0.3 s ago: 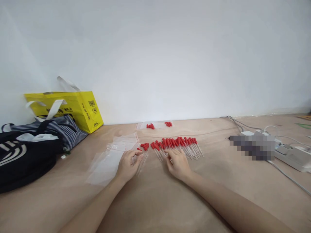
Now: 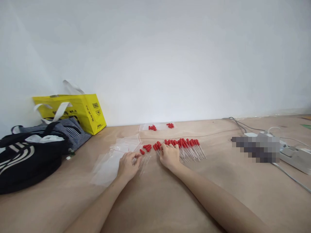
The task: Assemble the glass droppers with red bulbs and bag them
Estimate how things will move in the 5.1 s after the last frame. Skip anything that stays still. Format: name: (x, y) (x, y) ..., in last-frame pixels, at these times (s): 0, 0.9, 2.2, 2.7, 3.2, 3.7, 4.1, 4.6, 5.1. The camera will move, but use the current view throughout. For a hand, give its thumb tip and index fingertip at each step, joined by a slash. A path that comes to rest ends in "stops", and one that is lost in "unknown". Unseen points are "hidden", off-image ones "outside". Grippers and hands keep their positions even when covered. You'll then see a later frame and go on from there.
red rubber bulb: (142, 152) hidden (156, 166) (156, 171) (157, 172) (159, 168) (158, 168) (157, 167) (165, 147)
clear glass dropper tube: hidden hidden (163, 166) (163, 170) (163, 172) (165, 168) (165, 168) (164, 168) hidden
left hand: (140, 158)/(141, 157) (142, 154)/(143, 154) (157, 166)/(160, 167) (158, 171)/(159, 175) (160, 172)/(160, 177) (157, 167)/(158, 173) (156, 167)/(157, 174) (156, 166)/(156, 173) (148, 163)/(147, 157)
right hand: (163, 151)/(162, 150) (147, 166)/(151, 166) (169, 169)/(165, 171) (172, 173)/(167, 175) (165, 173)/(164, 177) (168, 168)/(165, 171) (170, 168)/(166, 172) (169, 168)/(165, 172) (168, 147)/(166, 147)

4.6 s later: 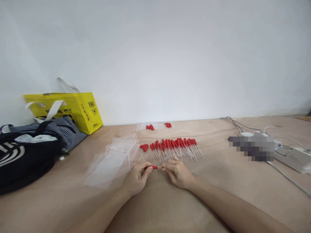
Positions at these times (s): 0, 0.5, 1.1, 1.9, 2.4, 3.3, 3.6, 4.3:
red rubber bulb: (154, 168) (162, 147) hidden hidden hidden hidden hidden hidden
red rubber bulb: hidden hidden hidden hidden hidden (145, 161) (150, 165) (150, 166)
clear glass dropper tube: hidden hidden hidden hidden (170, 166) (163, 162) (161, 163) (160, 163)
left hand: (152, 167)/(152, 174) (145, 163)/(143, 158) (140, 164)/(139, 162) (140, 161)/(138, 167) (140, 145)/(141, 144) (143, 165)/(145, 162) (147, 170)/(154, 164) (150, 168)/(155, 165)
right hand: (165, 168)/(162, 172) (165, 147)/(163, 147) (160, 149)/(160, 148) (151, 151)/(153, 152) (174, 168)/(175, 172) (168, 165)/(163, 166) (167, 165)/(162, 166) (166, 167)/(161, 167)

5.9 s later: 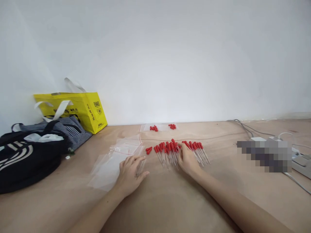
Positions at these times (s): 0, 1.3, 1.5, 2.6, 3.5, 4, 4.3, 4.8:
red rubber bulb: hidden (149, 150) (149, 150) (152, 166) (156, 170) (155, 170) (156, 174) (148, 165)
clear glass dropper tube: hidden (144, 163) (151, 162) (175, 168) (164, 170) (163, 172) (163, 174) (160, 166)
left hand: (146, 171)/(146, 160) (131, 160)/(134, 159) (140, 155)/(141, 153) (153, 169)/(155, 170) (158, 171)/(161, 171) (158, 171)/(159, 173) (159, 174)/(160, 177) (155, 165)/(154, 163)
right hand: (180, 153)/(175, 147) (147, 165)/(151, 164) (154, 165)/(157, 166) (176, 168)/(178, 172) (166, 171)/(162, 170) (169, 174)/(166, 178) (168, 176)/(166, 181) (167, 169)/(163, 170)

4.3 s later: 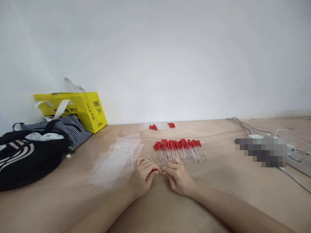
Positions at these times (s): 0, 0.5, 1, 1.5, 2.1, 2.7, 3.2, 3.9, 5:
red rubber bulb: (155, 170) (147, 162) (143, 147) (151, 146) stops
clear glass dropper tube: (162, 171) (159, 163) (151, 159) (158, 157) stops
red rubber bulb: hidden (151, 168) (151, 168) (151, 168) (149, 165) (152, 162) (155, 162) (153, 164) (156, 176)
clear glass dropper tube: (152, 160) (152, 160) (152, 160) (158, 163) (154, 159) (169, 160) (165, 161) (162, 164) (165, 174)
left hand: (157, 171)/(159, 173) (153, 162)/(153, 160) (150, 151)/(147, 151) (156, 149)/(153, 146) (150, 166)/(149, 168) (152, 164)/(155, 164) (156, 164)/(158, 165) (155, 165)/(157, 167) (160, 176)/(161, 181)
right hand: (167, 173)/(164, 178) (166, 166)/(162, 167) (156, 174)/(159, 169) (160, 167)/(162, 169) (157, 162)/(159, 163) (176, 163)/(173, 164) (175, 167)/(166, 163) (170, 169)/(163, 169) (169, 174)/(170, 181)

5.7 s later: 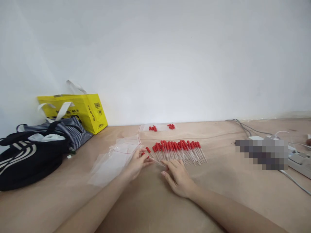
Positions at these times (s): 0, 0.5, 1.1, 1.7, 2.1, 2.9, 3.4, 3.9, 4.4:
red rubber bulb: (144, 153) (150, 144) (146, 150) stops
clear zip bag: hidden hidden hidden (105, 166) (110, 161) (161, 180) (162, 185) stops
left hand: (150, 153)/(147, 152) (154, 146)/(151, 141) (154, 192)/(162, 176) (132, 166)/(131, 161) (116, 162)/(117, 164) (161, 188)/(161, 192) (162, 198)/(162, 186) (161, 197)/(163, 172) (161, 198)/(164, 172)
right hand: (164, 173)/(160, 163) (167, 172)/(163, 165) (175, 193)/(166, 182) (177, 188)/(170, 180) (177, 186)/(170, 181) (178, 181)/(174, 181) (179, 222)/(165, 202) (180, 164)/(178, 167) (180, 141)/(181, 141)

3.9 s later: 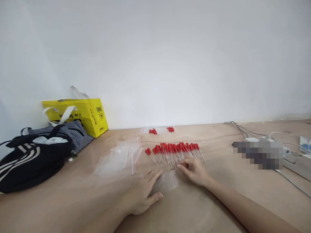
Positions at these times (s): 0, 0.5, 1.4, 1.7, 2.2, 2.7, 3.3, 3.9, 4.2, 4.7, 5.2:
clear zip bag: (163, 182) (163, 183) (164, 182) (165, 182) (165, 188) (163, 187) (164, 190) (167, 187) stops
glass dropper with red bulb: hidden (183, 144) (190, 166) (176, 174) (168, 182) (163, 184) (162, 185) (165, 183) stops
glass dropper with red bulb: hidden hidden hidden hidden hidden hidden (171, 144) (193, 167) (181, 171) (167, 187) (168, 187)
left hand: (162, 196)/(163, 173) (162, 197)/(165, 173) (163, 195)/(163, 171) (164, 195)/(165, 170) (152, 201)/(158, 179) (153, 201)/(159, 180) (152, 204)/(157, 180) (155, 201)/(159, 177) stops
right hand: (180, 165)/(178, 167) (180, 143)/(181, 143) (195, 155)/(196, 159) (182, 169)/(183, 169) (176, 181)/(180, 178) (177, 172)/(175, 175) (168, 144)/(168, 145) (195, 154)/(197, 155) (187, 165)/(189, 165) (180, 171)/(176, 173) (182, 143)/(183, 142)

